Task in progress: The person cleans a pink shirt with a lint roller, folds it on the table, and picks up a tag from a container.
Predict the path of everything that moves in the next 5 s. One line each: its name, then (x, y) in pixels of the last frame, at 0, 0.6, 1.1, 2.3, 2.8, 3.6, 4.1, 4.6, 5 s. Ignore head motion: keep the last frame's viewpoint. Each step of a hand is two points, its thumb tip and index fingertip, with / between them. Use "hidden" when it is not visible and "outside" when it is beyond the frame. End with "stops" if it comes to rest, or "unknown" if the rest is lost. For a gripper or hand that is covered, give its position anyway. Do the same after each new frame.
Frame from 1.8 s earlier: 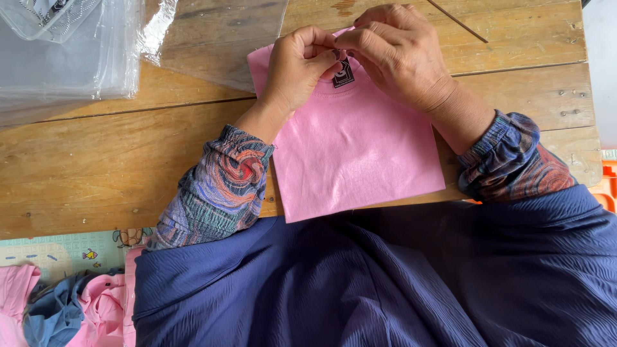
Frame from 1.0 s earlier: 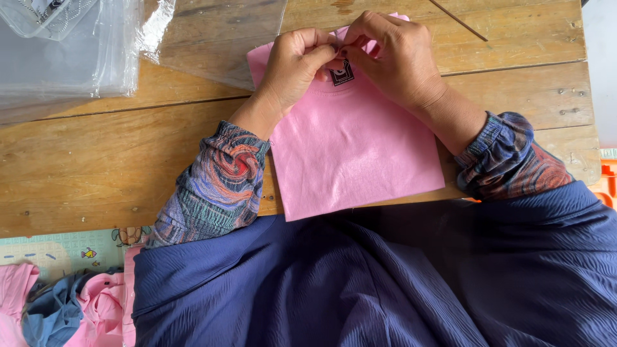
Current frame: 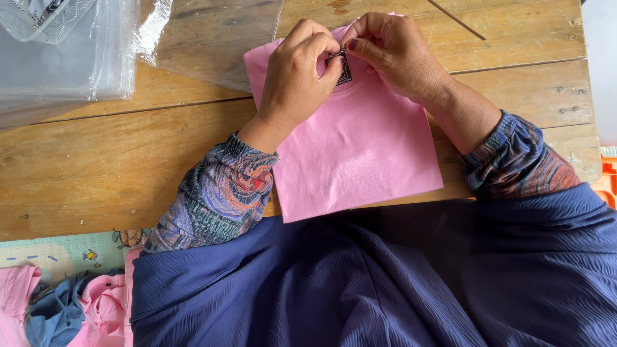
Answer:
folded pink T-shirt: (349, 130) (349, 130) (349, 130) (370, 109) (377, 90) stops
black hang tag with string: (342, 69) (337, 71) (333, 72) hidden (407, 58) stops
clear plastic bag: (214, 40) (214, 40) (214, 40) (214, 40) outside (294, 8) outside (345, 9) (346, 27)
left hand: (333, 55)/(335, 54) (301, 55)/(296, 59) (302, 70)/(317, 59) (344, 98)/(312, 43) (275, 47)/(271, 41) (253, 9)/outside outside (275, 39)/(285, 33) (269, 39)/(281, 33)
right hand: (348, 44)/(342, 46) (358, 34)/(361, 27) (336, 64)/(350, 72) (360, 98)/(346, 50) (376, 62)/(371, 17) (408, 0)/outside outside outside outside

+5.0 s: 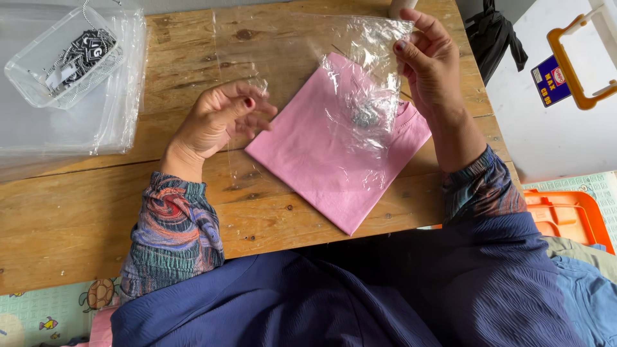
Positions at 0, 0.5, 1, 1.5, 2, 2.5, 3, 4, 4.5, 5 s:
clear plastic bag: (310, 98) (317, 113) (336, 88) (263, 111) (274, 143) (284, 122) (296, 116) (297, 77) (302, 98) (298, 73)
left hand: (254, 106)/(263, 102) (261, 105)/(267, 107) (252, 96)/(248, 88) (148, 57)/(229, 64) (236, 110)/(250, 86) (232, 101)/(237, 105) (225, 84)/(224, 98) (212, 71)/(210, 89) (232, 80)/(226, 89) (195, 76)/(205, 91)
right hand: (394, 44)/(404, 14) (384, 47)/(391, 33) (433, 23)/(426, 18) (300, 214)/(298, 212) (345, 89)/(344, 64) (357, 70)/(367, 63) (374, 56)/(378, 57) (406, 38)/(431, 9) unknown

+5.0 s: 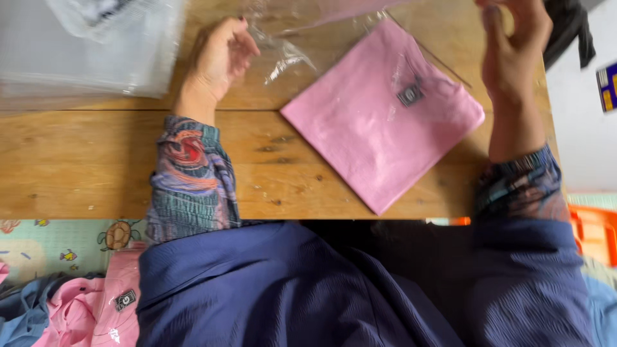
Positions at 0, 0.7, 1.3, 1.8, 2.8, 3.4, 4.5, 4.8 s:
folded pink T-shirt: (382, 114) (382, 114) (382, 114) (382, 114) (390, 124) (397, 111) (410, 94) (407, 90)
clear plastic bag: (357, 34) (403, 8) (298, 55) (258, 45) stops
left hand: (245, 24)/(252, 42) (190, 3)/outside (219, 54)/(213, 15) (364, 113)/(356, 58) (324, 92)/(325, 96) (338, 101)/(329, 102) (408, 68)/(401, 55) (394, 87)/(374, 63)
right hand: (492, 9)/(481, 3) (465, 28)/(466, 30) (412, 78)/(407, 56) (373, 119)/(365, 82) (430, 55)/(431, 47) (436, 65)/(448, 53) (434, 123)/(442, 116) (427, 124)/(435, 118)

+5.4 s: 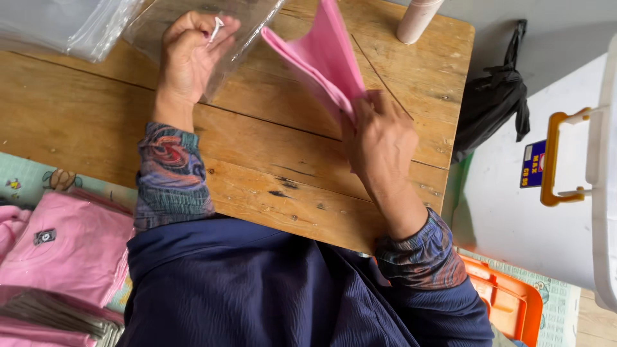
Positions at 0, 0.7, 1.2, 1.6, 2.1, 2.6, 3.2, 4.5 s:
folded pink T-shirt: (328, 67) (302, 91) (287, 100) (302, 129) (341, 107) (309, 67) (265, 84) (254, 93)
clear plastic bag: (207, 34) (220, 50) (208, 36) (235, 51) (222, 47) (212, 42) (236, 56) (253, 91)
left hand: (209, 37)/(213, 33) (251, 66)/(256, 63) (218, 59)/(218, 63) (219, 70)/(215, 78) (228, 69)/(226, 69) (201, 50)/(205, 61) (246, 127)/(243, 131) (261, 174)/(271, 174)
right hand: (339, 102)/(356, 113) (325, 127)/(332, 129) (310, 127)/(317, 121) (318, 133)/(315, 128) (357, 121)/(365, 128) (316, 103)/(324, 101) (290, 114)/(289, 105) (280, 145)/(283, 129)

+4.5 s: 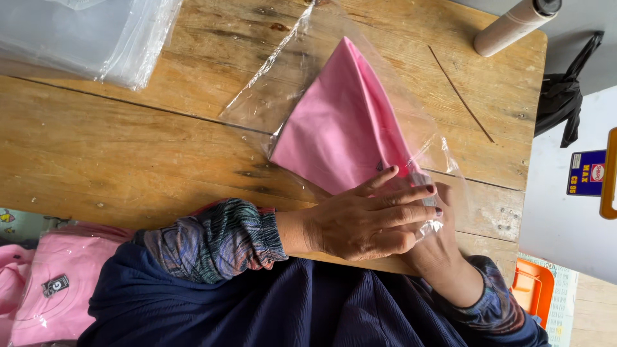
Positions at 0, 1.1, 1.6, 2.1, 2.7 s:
folded pink T-shirt: (345, 130) (371, 131) (327, 95) (321, 102) (312, 95)
clear plastic bag: (333, 120) (349, 125) (318, 102) (318, 107) (315, 102)
left hand: (405, 246)/(408, 242) (397, 223)/(413, 219) (402, 225)/(403, 217) (366, 163)/(370, 103) (368, 159)/(368, 96)
right hand: (395, 198)/(394, 179) (402, 236)/(391, 218) (358, 183)/(355, 171) (344, 173)/(327, 137) (327, 163)/(318, 123)

